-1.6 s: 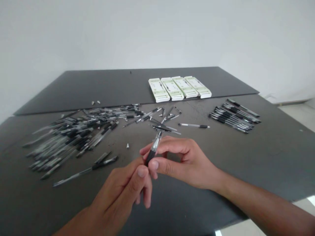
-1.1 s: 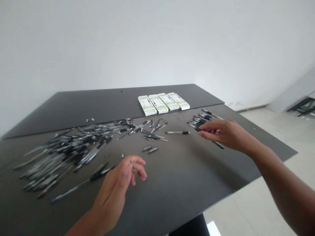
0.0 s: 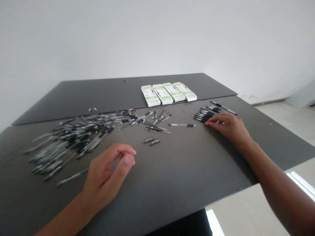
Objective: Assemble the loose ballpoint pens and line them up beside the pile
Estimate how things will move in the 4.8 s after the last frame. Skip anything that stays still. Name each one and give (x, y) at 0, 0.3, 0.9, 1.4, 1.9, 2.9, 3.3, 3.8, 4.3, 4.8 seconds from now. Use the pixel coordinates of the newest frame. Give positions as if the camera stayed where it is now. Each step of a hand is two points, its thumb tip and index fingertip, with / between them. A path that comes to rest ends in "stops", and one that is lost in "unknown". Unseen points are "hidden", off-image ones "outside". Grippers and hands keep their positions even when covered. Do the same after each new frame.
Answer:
clear pen barrel with black grip: (101, 138) (99, 140) (94, 143) (102, 137) (101, 136) (114, 130) (126, 131) (137, 153) (141, 157) (140, 156)
thin black ink refill: hidden hidden hidden hidden hidden (158, 123) (160, 120) (172, 105) (180, 111) (166, 126)
left hand: (129, 153)/(133, 155) (113, 139)/(113, 151) (94, 139)/(94, 141) (102, 142)/(98, 145) (105, 142)/(99, 148) (112, 140)/(109, 144) (118, 145)/(118, 147) (128, 156)/(129, 163) (132, 157)/(134, 164) (132, 156)/(133, 165)
right hand: (207, 122)/(207, 123) (206, 121)/(209, 120) (150, 130)/(153, 129) (162, 129)/(163, 128) (157, 125)/(158, 125) (160, 123)/(160, 124) (164, 123)/(162, 123) (158, 117)/(164, 119) (160, 127)/(166, 124) (149, 147)/(150, 135)

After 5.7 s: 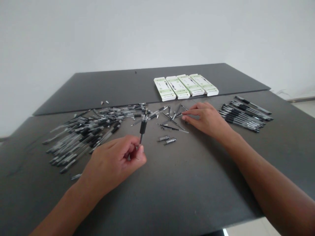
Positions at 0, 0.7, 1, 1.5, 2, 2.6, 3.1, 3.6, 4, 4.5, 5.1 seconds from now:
clear pen barrel with black grip: (142, 136) (145, 138) (143, 138) (127, 124) (127, 120) (135, 128) (158, 152) (160, 154) (160, 154) (161, 155) (163, 156)
silver cone pen tip: hidden hidden hidden hidden hidden hidden (171, 116) (173, 122) (172, 124) (172, 124) (168, 128)
left hand: (136, 146)/(137, 150) (137, 148)/(138, 153) (136, 147)/(135, 151) (123, 135)/(122, 140) (123, 134)/(119, 141) (129, 139)/(126, 146) (146, 159)/(146, 167) (149, 160)/(148, 171) (149, 161)/(148, 170) (149, 161)/(149, 171) (153, 166)/(153, 175)
right hand: (184, 116)/(181, 114) (178, 116)/(177, 114) (177, 116)/(176, 112) (163, 119)/(161, 117) (159, 117)/(159, 116) (154, 110)/(155, 112) (171, 113)/(167, 111) (175, 120)/(168, 119) (173, 122)/(165, 121) (172, 122)/(166, 121) (176, 130)/(159, 125)

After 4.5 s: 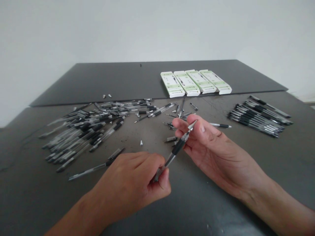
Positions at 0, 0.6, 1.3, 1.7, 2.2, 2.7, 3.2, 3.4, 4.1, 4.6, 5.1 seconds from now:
clear pen barrel with black grip: (171, 159) (174, 161) (174, 161) (173, 161) (174, 162) (175, 164) (176, 162) (174, 162) (166, 150) stops
silver cone pen tip: (192, 125) (191, 131) (183, 131) (183, 130) (184, 131) (185, 131) (186, 131) (186, 133) (195, 127) (199, 128) (197, 129)
left hand: (158, 165)/(157, 177) (162, 171)/(161, 182) (165, 172)/(164, 184) (165, 173)/(166, 181) (167, 176)/(168, 185) (174, 178)/(169, 190) (174, 176)/(168, 189) (172, 175)/(167, 188) (160, 158)/(163, 166) (164, 160)/(166, 167) (163, 160)/(164, 166)
right hand: (193, 124)/(184, 121) (206, 136)/(176, 126) (182, 136)/(167, 135) (186, 131)/(164, 133) (188, 135)/(167, 134) (187, 138)/(173, 137) (184, 139)/(172, 138) (183, 140)/(168, 141) (188, 132)/(177, 130) (187, 135)/(183, 129) (187, 136)/(180, 132)

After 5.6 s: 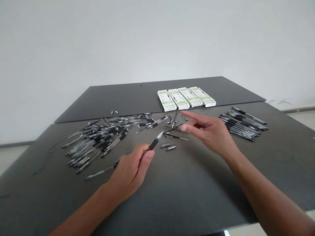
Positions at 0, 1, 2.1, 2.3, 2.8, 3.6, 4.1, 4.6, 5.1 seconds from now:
clear pen barrel with black grip: (149, 149) (148, 148) (149, 153) (150, 154) (155, 156) (159, 158) (229, 123) (237, 138) (241, 136)
silver cone pen tip: (161, 133) (166, 134) (172, 142) hidden hidden hidden hidden hidden hidden
clear pen cap with black clip: hidden (178, 126) (180, 136) (178, 140) (174, 149) (175, 143) (228, 103) hidden hidden
left hand: (151, 151)/(152, 154) (149, 149)/(151, 152) (152, 154)/(156, 149) (152, 155)/(156, 150) (157, 159)/(159, 154) (160, 160)/(160, 167) (151, 158)/(159, 154) (154, 160)/(160, 156) (146, 147)/(146, 151)
right hand: (181, 127)/(181, 114) (178, 120)/(176, 120) (182, 137)/(180, 129) (181, 140)/(178, 132) (176, 152)/(172, 145) (165, 164)/(161, 155) (228, 123)/(220, 124) (230, 138)/(228, 136) (231, 133)/(230, 134)

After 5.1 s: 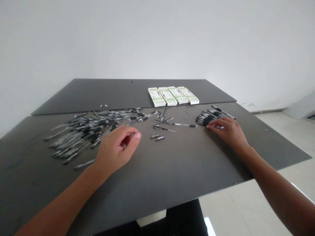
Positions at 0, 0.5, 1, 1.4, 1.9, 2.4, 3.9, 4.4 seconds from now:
clear pen barrel with black grip: (105, 136) (104, 135) (104, 135) (105, 135) (108, 136) (108, 130) (131, 128) (147, 147)
thin black ink refill: (164, 128) (164, 128) hidden hidden hidden hidden (169, 122) (185, 106)
clear pen cap with black clip: (160, 138) (160, 138) (160, 138) (160, 138) (162, 138) (161, 138) (158, 130) (158, 130)
left hand: (137, 134)/(138, 138) (117, 123)/(117, 125) (103, 140)/(102, 140) (105, 139)/(99, 141) (109, 139)/(104, 141) (110, 134)/(106, 136) (132, 137)/(129, 138) (144, 149)/(142, 155)
right hand: (209, 125)/(209, 126) (164, 117)/(169, 115) (159, 140)/(160, 136) (161, 140)/(162, 138) (161, 143)/(160, 140) (164, 141)/(162, 136) (169, 123)/(171, 126) (171, 115)/(170, 120)

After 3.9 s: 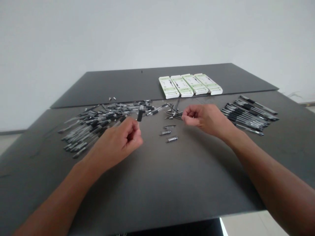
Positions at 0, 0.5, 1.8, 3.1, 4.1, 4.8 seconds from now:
clear pen barrel with black grip: (138, 123) (155, 147) (156, 144) (154, 141) (152, 139) (150, 140)
thin black ink refill: (183, 117) (212, 93) hidden hidden hidden hidden
left hand: (138, 134)/(136, 135) (152, 149)/(149, 157) (151, 149)/(151, 154) (150, 146)/(150, 149) (147, 144)/(145, 148) (146, 144)/(145, 149)
right hand: (183, 118)/(185, 121) (190, 109)/(187, 115) (183, 113)/(180, 112) (177, 110)/(176, 111) (177, 112)/(173, 112) (170, 106)/(162, 105)

